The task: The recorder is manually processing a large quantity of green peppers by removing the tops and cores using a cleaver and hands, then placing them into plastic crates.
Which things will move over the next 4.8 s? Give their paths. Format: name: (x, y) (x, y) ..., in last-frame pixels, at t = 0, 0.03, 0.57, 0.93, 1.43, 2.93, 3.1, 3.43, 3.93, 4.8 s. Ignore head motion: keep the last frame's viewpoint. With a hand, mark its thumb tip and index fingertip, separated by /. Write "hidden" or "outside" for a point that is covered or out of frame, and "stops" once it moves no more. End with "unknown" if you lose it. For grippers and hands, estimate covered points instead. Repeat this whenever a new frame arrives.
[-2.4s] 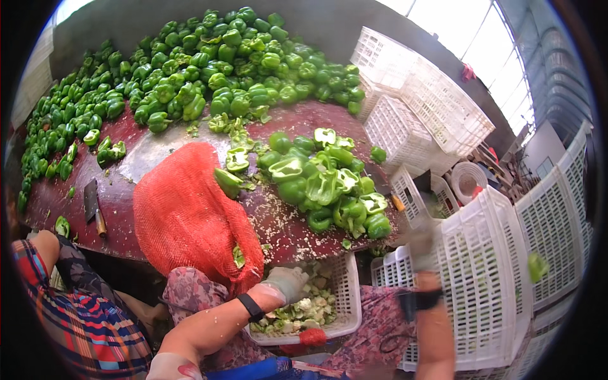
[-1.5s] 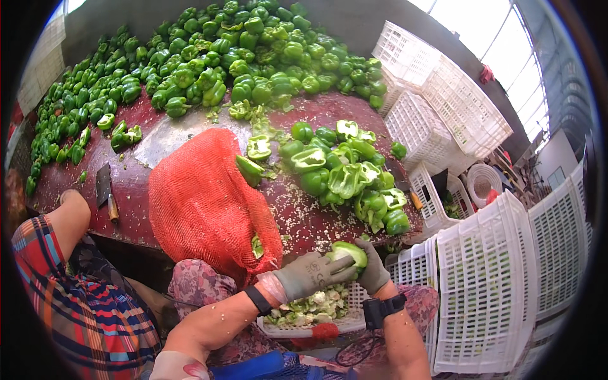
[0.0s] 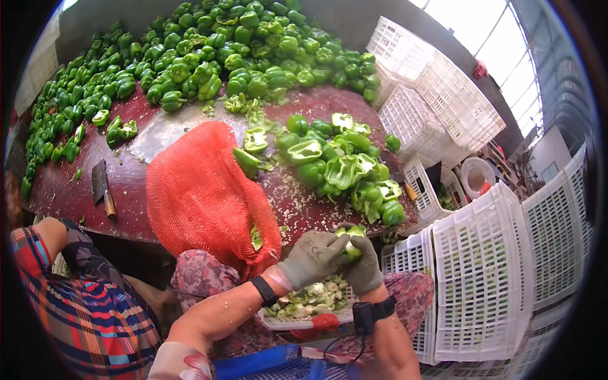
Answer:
green pepper half: (351, 241) (352, 242) (363, 244) (358, 245) (359, 250) hidden hidden hidden hidden hidden
large split green pepper piece: (363, 199) (363, 199) (363, 199) (363, 199) (363, 199) (362, 204) (359, 216) (319, 223) (299, 214) (311, 231)
green pepper half with core: (374, 201) (374, 201) (374, 201) (374, 201) (374, 201) (377, 194) (378, 208) (351, 218) (353, 218) (340, 211)
left hand: (345, 261)/(350, 239) (345, 260)/(352, 239) (336, 254)/(344, 243) (347, 272)/(356, 251) (352, 273)/(356, 263) (330, 236)/(326, 235) (339, 231)/(330, 224) (331, 221)/(328, 213) (305, 213)/(302, 203) (317, 227)/(321, 216)
right hand: (356, 238)/(346, 227) (357, 239)/(347, 227) (381, 249)/(367, 223) (360, 252)/(360, 230) (354, 257)/(355, 238) (371, 198)/(383, 194) (374, 219)/(383, 208) (342, 235)/(357, 211) (373, 226)/(360, 208) (328, 218)/(330, 206)

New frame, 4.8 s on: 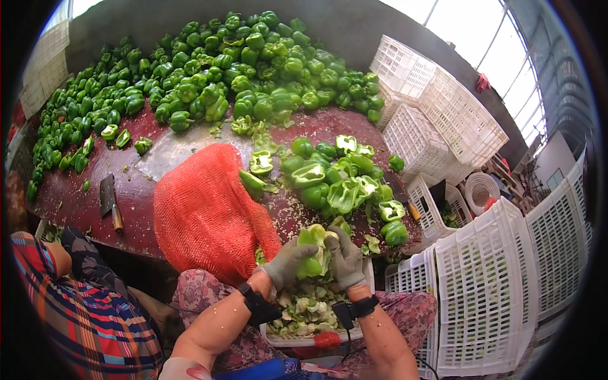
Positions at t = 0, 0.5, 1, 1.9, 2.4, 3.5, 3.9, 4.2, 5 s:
large split green pepper piece: (313, 252) (316, 259) (316, 265) (329, 280) (333, 249) (332, 260) (532, 235) hidden hidden
green pepper half with core: (340, 226) (340, 226) (340, 226) (340, 226) (340, 226) (340, 226) (340, 226) (334, 233) (351, 265)
left hand: (317, 248)/(322, 238) (314, 264)/(315, 248) (313, 271)/(314, 256) (326, 285)/(334, 269) (323, 252)/(318, 236) (336, 271)/(336, 272) (316, 290)/(309, 282) (334, 251)/(327, 230) (343, 276)/(341, 258)
right hand: (329, 240)/(331, 228) (330, 253)/(340, 259) (335, 275)/(339, 274) (363, 270)/(354, 272) (322, 270)/(323, 255) (336, 282)/(341, 258) (526, 251)/(539, 237) (384, 259)/(399, 238) (349, 256)/(343, 250)

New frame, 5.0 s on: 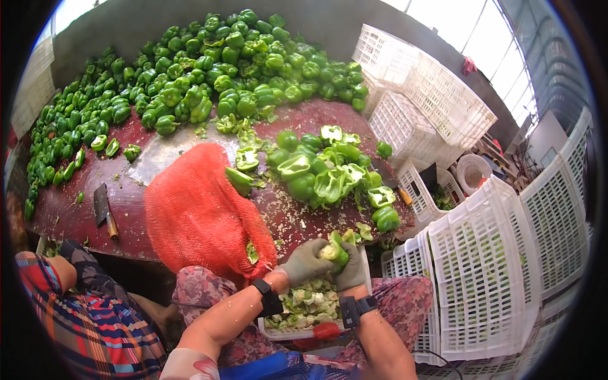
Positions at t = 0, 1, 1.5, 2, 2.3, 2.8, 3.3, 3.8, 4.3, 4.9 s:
green pepper half with core: (336, 252) (325, 277) (338, 284) (331, 270) (334, 269) (342, 277) (520, 222) hidden hidden hidden
dark green pepper half: (386, 219) (386, 219) (386, 219) (386, 219) (386, 219) (386, 219) (386, 219) (382, 218) (370, 228) (338, 271)
left hand: (336, 265)/(334, 247) (339, 261)/(330, 258) (330, 262)/(317, 260) (334, 272)/(326, 263) (331, 260)/(326, 261) (331, 262)/(327, 260) (317, 278)/(312, 258) (316, 279)/(322, 264) (326, 270)/(337, 245) (332, 292)/(339, 269)
right hand: (342, 245)/(335, 240) (338, 269)/(328, 258) (361, 262)/(351, 250) (341, 267)/(338, 255) (339, 269)/(335, 262) (336, 273)/(335, 266) (515, 233)/(527, 220) (378, 231)/(395, 207) (385, 215)/(365, 218) (338, 254)/(320, 252)

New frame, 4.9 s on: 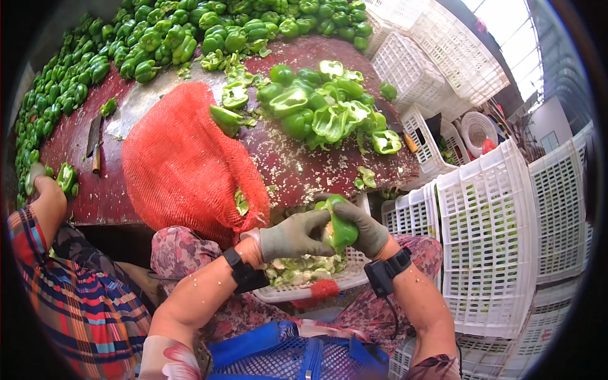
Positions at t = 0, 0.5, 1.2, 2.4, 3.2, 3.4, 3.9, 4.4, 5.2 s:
dark green pepper half: (339, 224) (344, 226) (448, 216) hidden hidden hidden hidden hidden hidden
green pepper half with white pith: (386, 142) (386, 142) (386, 142) (353, 176) (337, 204) (365, 202) (575, 206) hidden hidden
green pepper half with stem: (330, 123) (330, 123) (330, 123) (330, 123) (330, 123) (330, 123) (330, 123) (330, 123) (341, 132)
left hand: (333, 250)/(340, 221) (343, 245)/(343, 216) (310, 231)/(308, 211) (336, 221)/(348, 189) (332, 227)/(331, 214) (327, 230)/(326, 217) (330, 238)/(329, 223) (328, 228)/(323, 214) (326, 224)/(321, 212)
right hand: (339, 204)/(319, 201) (361, 209)/(342, 202) (445, 204)/(466, 182) (359, 178)/(360, 181) (353, 187)/(333, 188) (363, 198)/(360, 181) (547, 164)/(567, 158) (345, 144)/(333, 129) (354, 134)/(352, 139)

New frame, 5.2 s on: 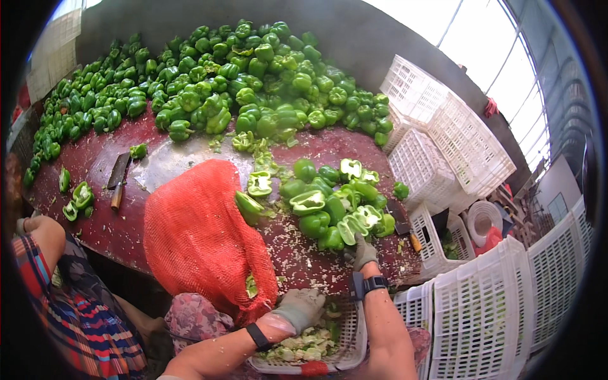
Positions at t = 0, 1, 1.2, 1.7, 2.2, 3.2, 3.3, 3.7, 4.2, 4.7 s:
small green pepper piece: (330, 239) (335, 244) (335, 269) (321, 280) (322, 292) (563, 252) (570, 268) hidden hidden hidden
green pepper half with stem: (350, 230) (344, 240) (344, 240) (344, 240) (344, 240) (344, 240) (344, 240) (336, 238) (340, 286) (332, 308)
left hand: (324, 312)/(321, 301) (317, 283)/(310, 267) (330, 290)/(327, 264) (316, 296)/(319, 278) (325, 312)/(327, 297) (314, 331)/(314, 313) (320, 329)/(318, 313) (313, 308)/(303, 296) (333, 313)/(331, 277) (333, 331)/(333, 302)
right hand: (361, 232)/(359, 236) (324, 255)/(336, 236) (345, 271)/(329, 258) (327, 275)/(313, 265) (326, 284)/(318, 272) (558, 241)/(575, 234) (538, 238)/(557, 230) (332, 256)/(340, 234) (352, 280)/(338, 267) (337, 293)/(327, 288)

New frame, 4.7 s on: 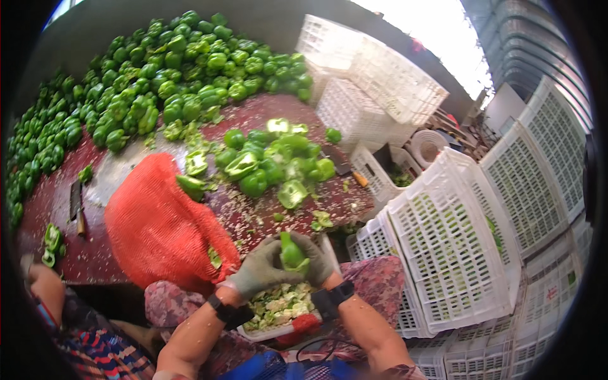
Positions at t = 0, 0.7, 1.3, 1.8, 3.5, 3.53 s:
green pepper half with stem: (293, 254) (309, 251) (335, 236) (530, 187) hidden hidden
hollow green pepper half: (292, 194) (292, 194) (292, 194) (292, 194) (295, 253) (294, 252)
left hand: (303, 278)/(295, 250) (304, 269)/(296, 247) (292, 281)/(298, 258) (300, 280)/(298, 266) (301, 270)/(294, 255) (300, 268)/(292, 255)
right hand: (295, 240)/(285, 238) (325, 231)/(315, 234) (338, 221)/(326, 220) (495, 152)/(515, 141) (305, 235)/(295, 238) (305, 235)/(296, 236)

